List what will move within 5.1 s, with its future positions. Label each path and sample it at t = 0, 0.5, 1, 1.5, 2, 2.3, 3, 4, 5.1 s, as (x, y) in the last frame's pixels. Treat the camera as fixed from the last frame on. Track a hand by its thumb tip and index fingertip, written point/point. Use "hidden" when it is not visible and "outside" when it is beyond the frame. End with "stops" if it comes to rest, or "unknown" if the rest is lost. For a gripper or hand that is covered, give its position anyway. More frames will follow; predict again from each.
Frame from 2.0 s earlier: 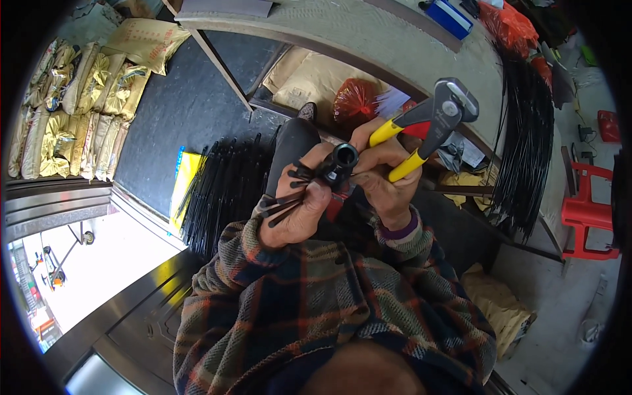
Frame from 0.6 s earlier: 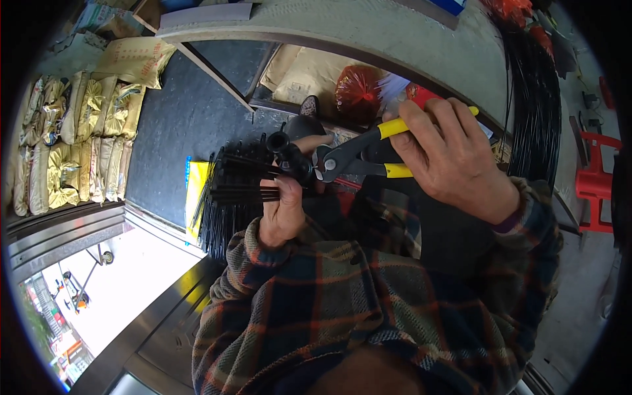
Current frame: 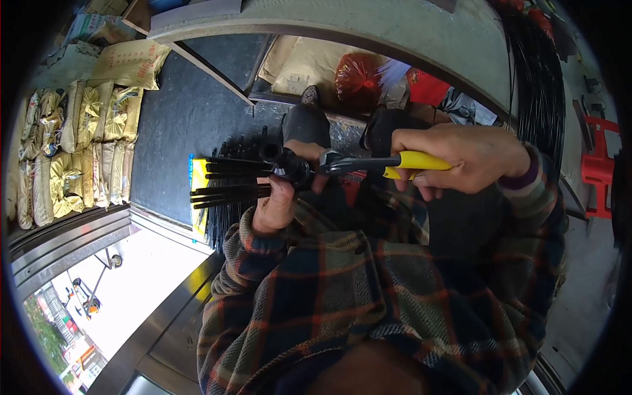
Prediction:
yellow-handled end-cutting pliers: (390, 164) (395, 76) (424, 20) stops
black umbrella rib bundle with runner: (286, 178) (292, 152) (277, 130) (421, 119) (352, 136) (349, 128) (298, 90) (408, 100) (401, 106)
small black plastic ring cap: hidden hidden hidden hidden hidden hidden hidden (424, 67) (418, 82)
left hand: (276, 185)/(326, 162) (267, 141)/(295, 105) (169, 129)/(194, 94) (305, 98)/(327, 97) (361, 136)/(355, 105) (363, 140)/(355, 122) (311, 92)/(311, 73) (424, 106)/(414, 80) (404, 113)/(402, 85)
right hand: (414, 182)/(401, 171) (391, 87)/(396, 68) (346, 191)/(342, 177) (496, 154)/(485, 114) (333, 133)/(336, 113) (361, 141)/(381, 129) outside (439, 68)/(422, 49) (423, 94)/(428, 82)

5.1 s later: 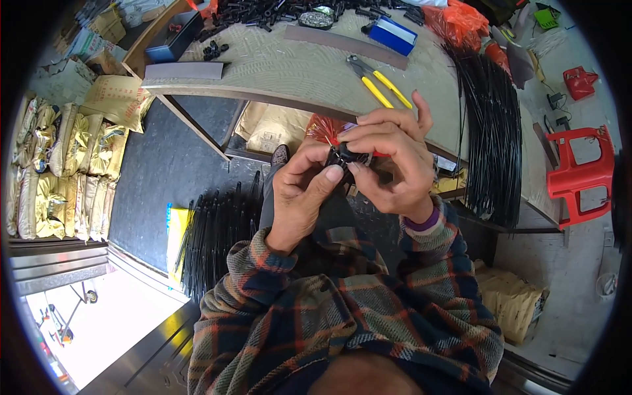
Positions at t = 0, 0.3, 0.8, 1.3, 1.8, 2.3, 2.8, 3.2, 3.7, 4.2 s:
yellow-handled end-cutting pliers: (376, 80) (376, 80) (376, 80) (376, 80) (376, 80) (376, 80) (376, 80) (376, 80) (371, 81) (328, 174)
black umbrella rib bundle with runner: (339, 173) (332, 172) (317, 203) (291, 218) (279, 211) (279, 196) (265, 227) (290, 227) (283, 224) (270, 217)
small black plastic ring cap: (351, 152) (343, 156) (314, 178) (289, 204) (277, 206) (267, 186) (245, 229) (273, 222) (269, 207) (259, 203)
left hand: (343, 177)/(341, 155) (337, 171)/(334, 144) (307, 190)/(307, 172) (280, 210)/(290, 193) (270, 217)/(275, 201) (261, 193)/(256, 169) (255, 230)/(250, 207) (289, 234)/(289, 214) (260, 215)/(289, 188) (245, 208)/(283, 205)
right hand: (357, 161)/(357, 152) (351, 161)/(354, 148) (319, 204)/(325, 187) (293, 230)/(303, 206) (290, 215)/(298, 190) (275, 202)/(281, 173) (276, 221)/(274, 213) (294, 221)/(291, 213) (376, 90)/(391, 89) (341, 165)/(327, 152)

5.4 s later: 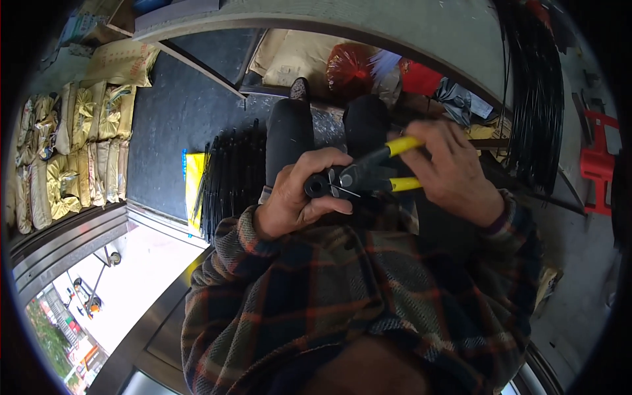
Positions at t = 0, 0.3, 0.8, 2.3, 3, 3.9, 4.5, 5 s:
yellow-handled end-cutting pliers: (385, 168) (402, 185) (399, 208) outside (336, 4) (446, 112) (362, 125) (359, 107)
black umbrella rib bundle with runner: (331, 193) (344, 193) (354, 219) (264, 110) (285, 103) (342, 170) (280, 152) (285, 151)
small black plastic ring cap: (316, 186) (328, 187) (331, 198) (253, 105) (273, 89) (328, 142) (266, 136) (267, 138)
left hand: (352, 221)/(341, 158) (352, 227)/(365, 162) (348, 238)/(373, 183) (239, 106)/(280, 94) (255, 87)/(297, 74) (327, 160)/(344, 118) (251, 149)/(288, 113) (249, 147)/(293, 114)
right hand: (412, 165)/(404, 147) (422, 196)/(407, 161) (436, 232)/(408, 205) outside (306, 61)/(304, 59) (349, 137)/(350, 129) (391, 119)/(380, 106) (394, 92)/(388, 64)

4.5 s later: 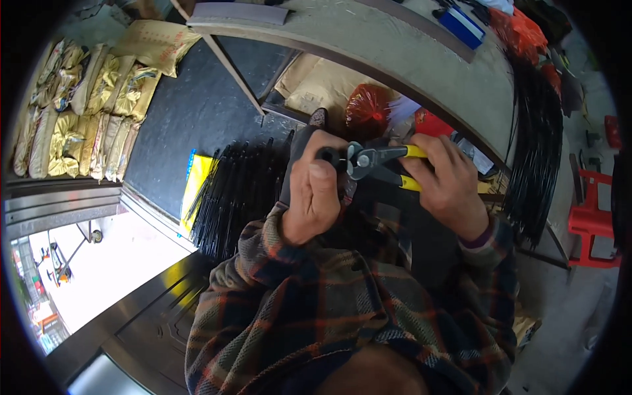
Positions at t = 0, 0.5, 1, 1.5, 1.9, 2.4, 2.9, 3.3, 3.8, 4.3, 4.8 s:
yellow-handled end-cutting pliers: (395, 166) (400, 152) (387, 170) (413, 181) (433, 82) (454, 76) stops
black umbrella rib bundle with runner: (336, 173) (337, 174) (338, 178) (348, 185) (201, 171) hidden hidden hidden hidden hidden hidden
small black plastic ring cap: (327, 157) (324, 158) (328, 161) (338, 171) (108, 171) hidden hidden hidden hidden hidden hidden
bunch of loose black umbrella ribs: hidden hidden hidden hidden hidden hidden hidden (535, 131) (552, 122) (578, 84) (546, 48)
left hand: (322, 164)/(342, 142) (315, 162)/(345, 144) (323, 163)/(353, 151) (332, 176)/(358, 165) (101, 194)/(117, 154) (216, 157)/(213, 144) (241, 156)/(234, 143) (254, 170)/(250, 162) (274, 159)/(272, 150) (288, 157)/(287, 148) (428, 119)/(429, 108)
right hand: (417, 165)/(411, 153) (428, 145)/(429, 122) (410, 185)/(398, 169) (430, 202)/(420, 187) (438, 93)/(440, 76) (500, 121)/(508, 106) (519, 126)/(537, 132) (528, 121)/(534, 127) (548, 110)/(547, 121) unknown

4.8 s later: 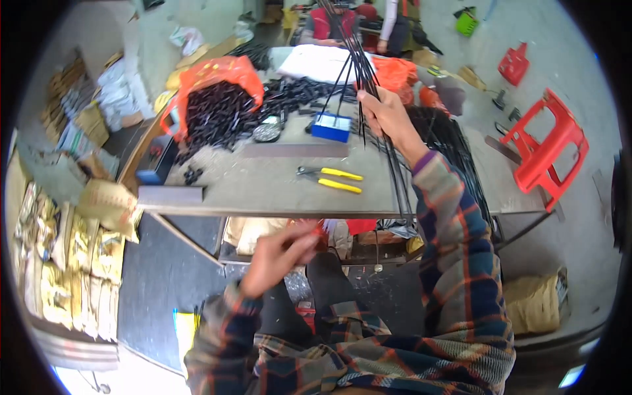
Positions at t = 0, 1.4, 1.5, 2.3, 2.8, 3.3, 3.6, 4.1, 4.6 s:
bunch of loose black umbrella ribs: (373, 99) (263, 161) (265, 166) (251, 165) (280, 175) (280, 173) (281, 177) (265, 207) (275, 192)
left hand: (305, 238)/(307, 227) (250, 141)/(270, 135) (251, 142)/(267, 135) (245, 152)/(275, 151) (280, 154)/(290, 146) (279, 159)/(287, 144) (275, 151)/(286, 140) (270, 181)/(276, 167) (265, 145)/(272, 137)
right hand: (358, 94)/(364, 107) (271, 174)/(275, 176) (271, 180)/(274, 181) (339, 115)/(337, 127) (301, 224)/(306, 207) (292, 180)/(291, 184) (290, 193)/(285, 187) (292, 261)/(276, 263) (286, 244)/(278, 243)

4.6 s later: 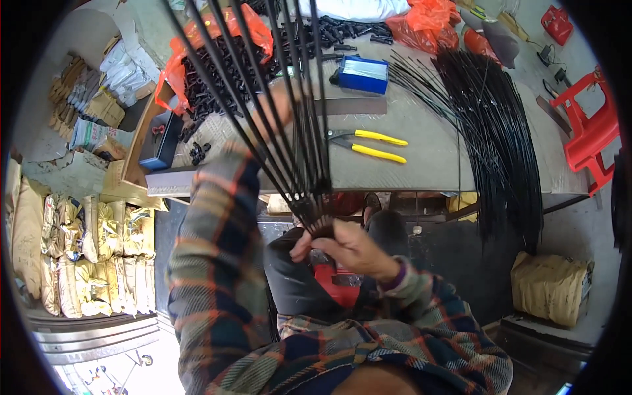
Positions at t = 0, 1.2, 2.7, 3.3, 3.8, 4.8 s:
bunch of loose black umbrella ribs: (301, 163) (309, 164) (306, 166) (306, 172) (308, 179) hidden
left hand: (287, 99)/(295, 88) (313, 186)/(323, 149) (316, 193)/(316, 142) (321, 195)/(319, 143) (318, 207)/(317, 157) unknown
right hand: (315, 244)/(305, 241) (361, 61)/(360, 60) (331, 89)/(327, 87) (329, 80)/(331, 78) (367, 57)/(364, 55) (337, 91)/(332, 93)

